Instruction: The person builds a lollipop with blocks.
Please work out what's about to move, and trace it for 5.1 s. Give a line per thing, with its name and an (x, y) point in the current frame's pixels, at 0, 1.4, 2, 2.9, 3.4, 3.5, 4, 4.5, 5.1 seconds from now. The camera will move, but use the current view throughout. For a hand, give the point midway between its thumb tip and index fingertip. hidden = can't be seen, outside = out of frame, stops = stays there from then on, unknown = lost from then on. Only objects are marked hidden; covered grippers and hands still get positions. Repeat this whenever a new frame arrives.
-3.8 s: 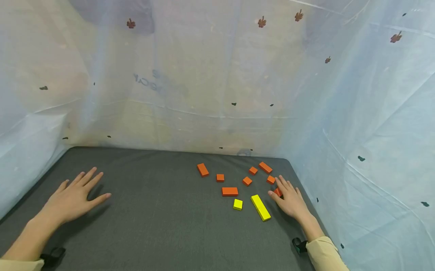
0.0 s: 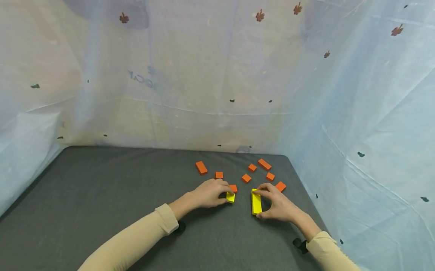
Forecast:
long yellow block: (256, 202) (194, 207) (181, 216) stops
small yellow square block: (230, 198) (185, 180) (182, 187) (183, 191) stops
left hand: (228, 200) (182, 183) (178, 190) (180, 192) (181, 195) stops
right hand: (251, 205) (189, 211) (175, 220) stops

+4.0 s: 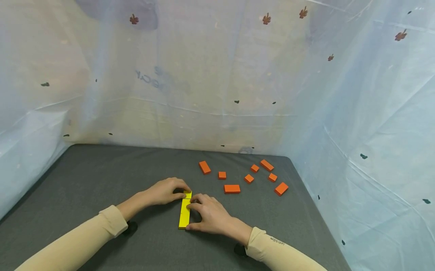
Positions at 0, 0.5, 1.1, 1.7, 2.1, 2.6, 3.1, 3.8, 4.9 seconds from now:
orange rectangular block: (232, 189) (232, 189) (232, 189) (232, 189) (232, 189) (232, 190) (218, 182) (191, 183) (189, 187)
left hand: (184, 196) (184, 197) (184, 196) (184, 217) (184, 218) unknown

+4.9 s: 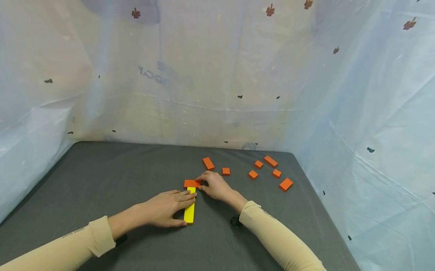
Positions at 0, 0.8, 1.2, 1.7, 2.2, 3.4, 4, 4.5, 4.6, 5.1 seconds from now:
small orange square block: (226, 172) (226, 172) (226, 172) (226, 172) (226, 172) (203, 169) (191, 174) (189, 176) stops
left hand: (189, 213) (187, 211) (189, 204) (191, 208) (190, 209) unknown
right hand: (194, 185) (198, 179) (221, 167) (223, 172) (223, 173) (201, 170) (189, 175) (187, 177) stops

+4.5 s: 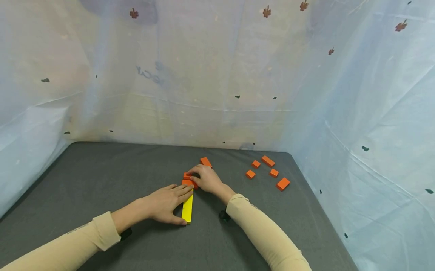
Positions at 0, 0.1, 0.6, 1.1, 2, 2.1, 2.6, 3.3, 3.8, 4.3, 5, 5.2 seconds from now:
small orange square block: (251, 174) (251, 174) (251, 174) (251, 174) (251, 174) (251, 174) (251, 174) (250, 174) (249, 172) (232, 165) (203, 170) (200, 173)
right hand: (185, 177) (185, 177) (185, 178) (185, 177) (232, 165) (236, 166) (244, 172) (246, 173) (245, 171) (227, 165) (198, 170) (195, 173)

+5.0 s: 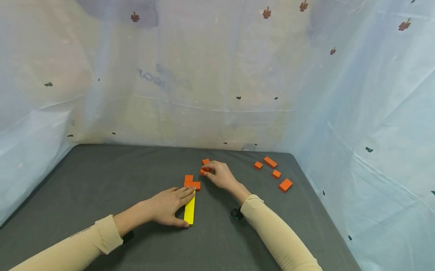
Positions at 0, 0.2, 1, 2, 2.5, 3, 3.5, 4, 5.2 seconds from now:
small orange square block: (204, 172) (201, 175) (197, 178) stops
orange rectangular block: (206, 162) (206, 162) (206, 162) (206, 162) (206, 162) (206, 162) (208, 165) (208, 168) (185, 168)
right hand: (200, 171) (197, 175) (194, 177) (195, 178) (196, 174) (203, 164) (204, 167) (204, 169) (181, 168)

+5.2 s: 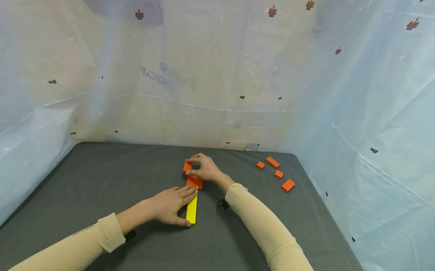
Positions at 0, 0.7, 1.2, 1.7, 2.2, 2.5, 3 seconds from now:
orange rectangular block: (188, 167) (182, 173) stops
right hand: (183, 168) (178, 174) (179, 171) (179, 172) (179, 172) (179, 172) (186, 167)

